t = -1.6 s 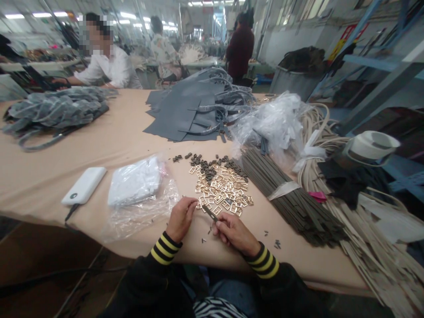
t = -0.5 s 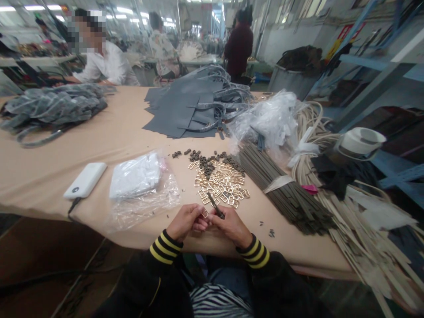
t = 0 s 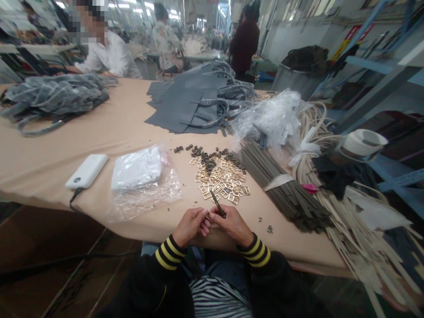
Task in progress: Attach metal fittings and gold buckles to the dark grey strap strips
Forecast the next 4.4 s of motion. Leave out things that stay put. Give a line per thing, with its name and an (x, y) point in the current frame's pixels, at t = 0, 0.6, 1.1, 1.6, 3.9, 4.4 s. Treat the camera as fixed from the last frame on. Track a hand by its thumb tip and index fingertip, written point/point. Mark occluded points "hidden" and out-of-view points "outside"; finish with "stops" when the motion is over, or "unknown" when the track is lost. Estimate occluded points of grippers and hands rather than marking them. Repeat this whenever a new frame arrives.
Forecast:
dark grey strap strip: (219, 207) (224, 208) (221, 211) (218, 229) hidden (217, 206)
left hand: (212, 209)/(209, 222) (209, 215)/(208, 219) (211, 220)/(207, 224) (206, 220)/(201, 223) (206, 206)/(202, 214) (196, 192)/(196, 191)
right hand: (209, 214)/(210, 218) (213, 216)/(211, 215) (212, 219)/(212, 221) (219, 229)/(220, 240) (204, 211)/(209, 231) (214, 200)/(212, 204)

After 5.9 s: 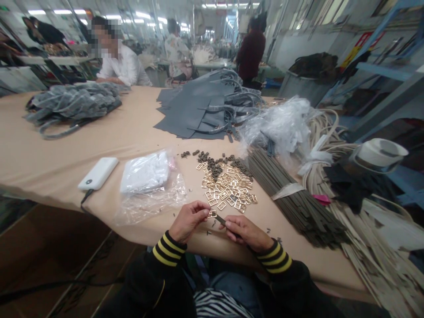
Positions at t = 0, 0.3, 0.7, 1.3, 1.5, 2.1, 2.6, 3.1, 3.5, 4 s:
dark grey strap strip: (222, 221) (221, 218) (222, 216) (220, 216) (220, 221) (224, 227) (224, 220) (217, 215) (221, 233) (210, 231)
gold buckle: (213, 215) (214, 219) (217, 218) (219, 219) (219, 225) (217, 225) (217, 226) (213, 227) (212, 230) (219, 234)
left hand: (212, 212)/(210, 210) (215, 213)/(212, 211) (217, 218)/(217, 208) (218, 219)/(214, 218) (221, 224)/(214, 222) (218, 219)/(214, 222) (218, 224)/(217, 231) (213, 228)/(211, 233) (211, 226)/(209, 234) (221, 229)/(223, 242)
right hand: (224, 222)/(220, 230) (224, 220)/(220, 227) (224, 219)/(221, 226) (222, 219)/(222, 230) (221, 222)/(225, 235) (226, 226)/(229, 238) (217, 228)/(222, 233) (219, 222)/(222, 228) (224, 234)/(228, 239) (216, 233)/(216, 229)

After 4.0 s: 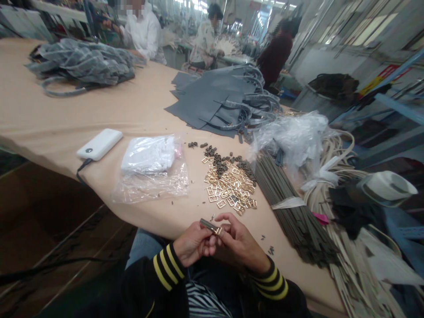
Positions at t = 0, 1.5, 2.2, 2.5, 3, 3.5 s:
dark grey strap strip: (209, 226) (213, 220) (217, 225) (216, 232) (217, 233) (212, 228)
left hand: (221, 227)/(221, 239) (214, 222)/(214, 222) (210, 232)/(225, 221) (212, 234)/(219, 235) (216, 239)/(216, 240) (212, 231)/(207, 231)

